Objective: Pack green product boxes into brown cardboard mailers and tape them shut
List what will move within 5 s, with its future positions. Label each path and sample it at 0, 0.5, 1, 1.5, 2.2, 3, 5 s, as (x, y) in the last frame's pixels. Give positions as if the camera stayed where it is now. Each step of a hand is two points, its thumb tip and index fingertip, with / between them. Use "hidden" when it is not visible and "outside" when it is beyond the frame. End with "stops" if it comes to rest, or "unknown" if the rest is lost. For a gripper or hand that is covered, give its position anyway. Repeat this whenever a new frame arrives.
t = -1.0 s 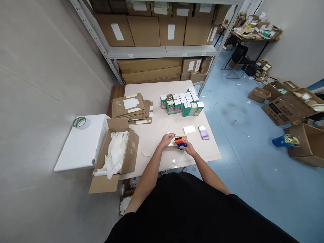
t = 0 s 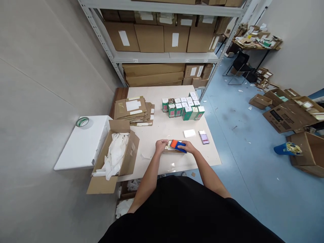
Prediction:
small brown cardboard mailer box: (173, 148) (173, 148) (173, 148) (173, 147) (178, 147) (184, 145) (183, 143)
orange and blue tape dispenser: (178, 145) (176, 144) (175, 144) (176, 144) (179, 144) (204, 143) (201, 141)
left hand: (168, 141)/(169, 142) (156, 144)/(158, 144) (161, 145)/(162, 146) (165, 145)/(164, 146) (170, 143)/(170, 144) (172, 144)/(171, 144) (175, 139)/(174, 139)
right hand: (178, 147)/(180, 147) (175, 145)/(180, 145) (175, 145)/(179, 145) (175, 146)/(178, 145) (178, 146)/(182, 144) (205, 144)/(209, 142) (200, 141)/(206, 141)

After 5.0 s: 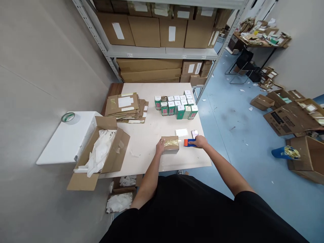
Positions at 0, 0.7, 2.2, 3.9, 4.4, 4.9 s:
small brown cardboard mailer box: (170, 144) (158, 145) (171, 146) (163, 144) stops
orange and blue tape dispenser: (189, 142) (169, 144) (191, 146) (160, 141) (182, 140) (177, 146)
left hand: (164, 139)/(163, 139) (148, 141)/(147, 142) (160, 142)/(159, 142) (152, 139)/(154, 138) (154, 138)/(152, 135) (154, 141)/(151, 138)
right hand: (188, 142)/(195, 142) (167, 144)/(174, 145) (191, 147)/(196, 146) (158, 141)/(164, 138) (182, 139)/(188, 139) (178, 146)/(181, 147)

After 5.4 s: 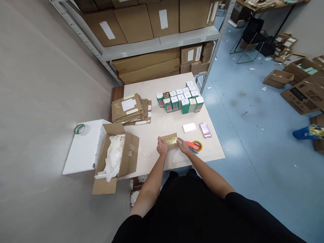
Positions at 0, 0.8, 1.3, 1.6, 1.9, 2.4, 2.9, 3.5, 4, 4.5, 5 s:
small brown cardboard mailer box: (170, 142) (169, 134) stops
white shipping label: (189, 127) (189, 127) (189, 127) (189, 127) (189, 127) (189, 124) (183, 124) (171, 125) (185, 122) (186, 114) (186, 113)
left hand: (162, 140)/(159, 137) (164, 144)/(163, 140) (179, 130)/(179, 128) (185, 128)/(183, 126) (185, 127)/(182, 128) (182, 126)/(184, 128) (176, 122)/(178, 122) (165, 126)/(166, 128) (186, 127)/(183, 127) (188, 120)/(185, 121) (188, 119)/(185, 120)
right hand: (178, 142)/(178, 138) (174, 140)/(177, 133) (188, 131)/(188, 125) (192, 132)/(191, 130) (192, 137)/(188, 133) (196, 127)/(194, 122) (187, 125)/(187, 125) (192, 123)/(192, 124) (190, 124)/(188, 126) (199, 122)/(196, 122) (199, 121)/(197, 122)

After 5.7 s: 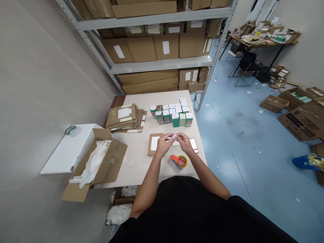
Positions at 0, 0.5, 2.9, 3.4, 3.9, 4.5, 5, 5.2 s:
white shipping label: (173, 138) (171, 138) outside outside outside (116, 167) (140, 147) (146, 143)
white label backing paper: hidden hidden (75, 232) (96, 213) hidden hidden hidden hidden
left hand: (175, 138)/(174, 135) (173, 138)/(173, 135) outside outside outside (125, 175)/(123, 172) (139, 155)/(136, 156) (143, 149)/(141, 150)
right hand: (176, 136)/(176, 137) (175, 138)/(173, 140) (73, 230)/(79, 225) (98, 216)/(99, 213) (66, 230)/(73, 226) (120, 172)/(123, 172) (145, 152)/(146, 152) (149, 147)/(151, 147)

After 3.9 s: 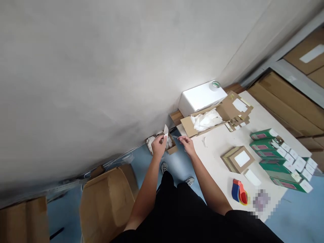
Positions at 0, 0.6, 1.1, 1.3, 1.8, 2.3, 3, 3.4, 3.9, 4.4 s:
small brown cardboard mailer box: (238, 159) (238, 159) (238, 159) (238, 159) (238, 159) (238, 159) (236, 149) (233, 145) (242, 144) (259, 151)
white shipping label: (166, 132) (248, 152) (265, 158) (262, 157) (244, 154) (240, 154) (235, 147) (229, 139) hidden hidden
left hand: (165, 137)/(166, 137) (243, 163)/(245, 160) (256, 160)/(250, 157) (257, 159)/(252, 156) (239, 154)/(239, 154) (235, 154)/(236, 153) (233, 151)/(236, 148) (230, 150)/(225, 143) (239, 150)/(235, 143) (253, 163)/(245, 146)
right hand: (180, 139)/(179, 139) (252, 162)/(245, 160) (267, 167)/(261, 165) (265, 165)/(259, 163) (243, 161)/(246, 161) (238, 160)/(243, 164) (237, 158)/(238, 156) (234, 152)/(237, 154) (242, 153)/(242, 151) (262, 165)/(262, 159)

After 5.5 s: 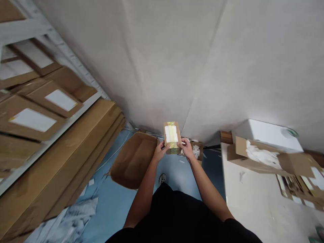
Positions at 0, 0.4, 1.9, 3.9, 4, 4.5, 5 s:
small brown cardboard mailer box: (172, 136) (133, 137) hidden hidden hidden hidden hidden
left hand: (169, 145)/(168, 139) (133, 144)/(125, 142) (298, 203)/(295, 194) outside outside outside outside
right hand: (178, 144)/(179, 141) (142, 134)/(143, 130) (316, 231)/(323, 226) unknown

